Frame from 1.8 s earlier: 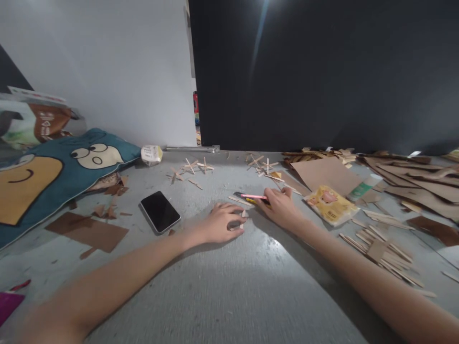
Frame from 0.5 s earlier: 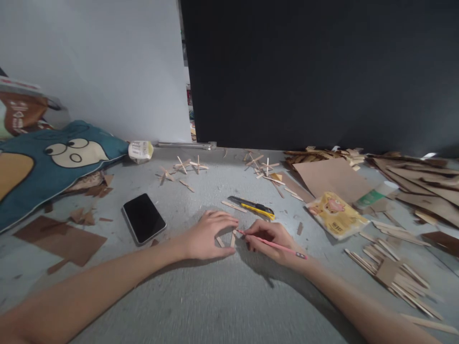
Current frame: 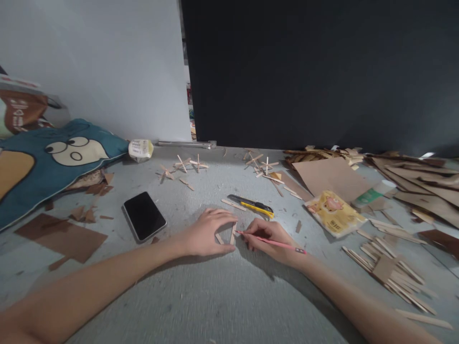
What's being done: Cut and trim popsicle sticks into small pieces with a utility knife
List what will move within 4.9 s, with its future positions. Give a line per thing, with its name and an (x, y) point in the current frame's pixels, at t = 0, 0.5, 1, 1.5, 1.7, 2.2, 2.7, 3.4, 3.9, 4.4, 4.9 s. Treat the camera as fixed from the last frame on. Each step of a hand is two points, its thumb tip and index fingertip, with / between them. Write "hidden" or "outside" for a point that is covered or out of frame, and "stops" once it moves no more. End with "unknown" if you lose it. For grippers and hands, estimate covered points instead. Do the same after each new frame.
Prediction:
left hand: (276, 250)/(282, 224) (276, 250)/(281, 226) (276, 249)/(283, 226) (278, 239)/(282, 222) (279, 248)/(281, 222) (275, 246)/(282, 225) (275, 247)/(282, 222) (277, 248)/(282, 223) (277, 248)/(281, 223) (278, 249)/(281, 222) (278, 234)/(283, 217)

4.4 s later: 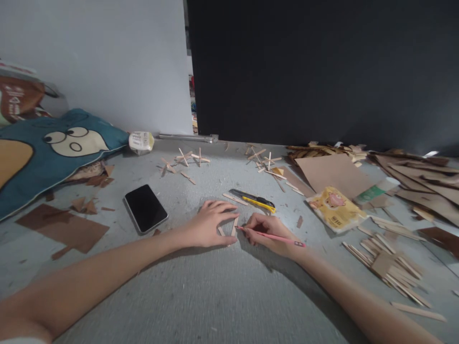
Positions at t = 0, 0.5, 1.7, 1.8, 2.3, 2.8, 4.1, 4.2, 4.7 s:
left hand: (278, 242)/(282, 217) (278, 228)/(284, 212) (279, 245)/(283, 219) stops

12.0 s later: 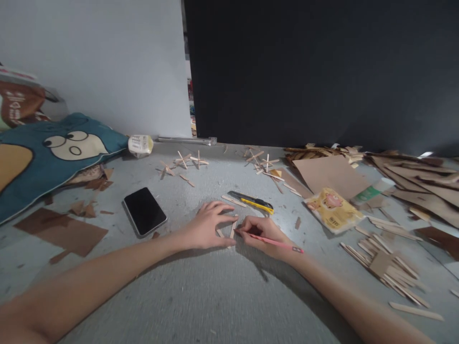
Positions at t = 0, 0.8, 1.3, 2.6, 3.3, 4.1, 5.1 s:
pink pencil: (270, 241) (269, 241) (268, 241) (271, 244) (272, 245) (285, 238) (282, 259)
left hand: (277, 246)/(281, 221) (277, 246)/(281, 221) (277, 246)/(282, 221) (266, 226)/(280, 222) (276, 246)/(279, 205) (268, 230)/(279, 229) (276, 254)/(280, 233)
right hand: (279, 236)/(287, 238) (278, 236)/(287, 237) (278, 232)/(286, 235) (279, 237)/(288, 238) (279, 237)/(290, 238) (290, 222)/(289, 224) (292, 234)/(278, 231)

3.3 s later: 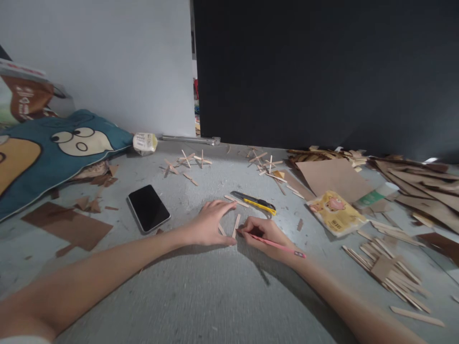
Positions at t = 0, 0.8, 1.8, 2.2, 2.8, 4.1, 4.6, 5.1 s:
pink pencil: (273, 244) (287, 237) (283, 258) (286, 243) (275, 247) stops
left hand: (277, 245)/(281, 205) (269, 229)/(281, 228) (277, 252)/(281, 232) (275, 254)/(286, 233) (275, 256)/(286, 237) stops
right hand: (281, 236)/(292, 237) (292, 221)/(291, 224) (294, 233)/(280, 230) (299, 221)/(291, 224) (287, 235)/(287, 241) (285, 234)/(292, 243) stops

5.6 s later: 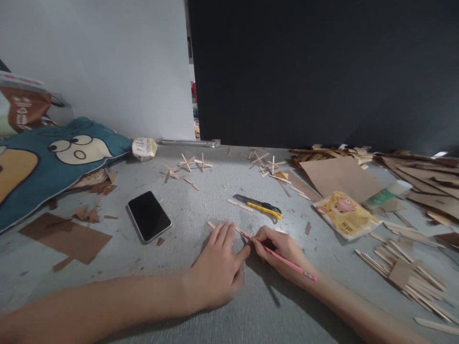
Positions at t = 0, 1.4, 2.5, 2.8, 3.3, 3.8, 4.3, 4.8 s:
pink pencil: (280, 257) (280, 258) (286, 235) (279, 209) hidden hidden hidden (281, 201)
yellow and black utility knife: (260, 206) (260, 206) (260, 206) (260, 206) (255, 209) (256, 209) (257, 208) (262, 222)
wooden popsicle stick: (240, 230) (240, 231) (244, 232) (247, 236) (245, 237) (242, 239) (241, 252) (220, 207)
left hand: (281, 264)/(290, 244) (282, 266)/(290, 244) (277, 264)/(296, 244) (276, 262)/(297, 248) (279, 249)/(294, 241) (287, 249)/(275, 245) (269, 246)/(267, 251) (268, 209)/(266, 208)
right hand: (290, 238)/(298, 248) (291, 240)/(299, 250) (312, 216)/(305, 213) (325, 208)/(309, 199) (304, 209)/(300, 201) (307, 208)/(302, 201) (309, 208)/(302, 202) (304, 223)/(304, 209)

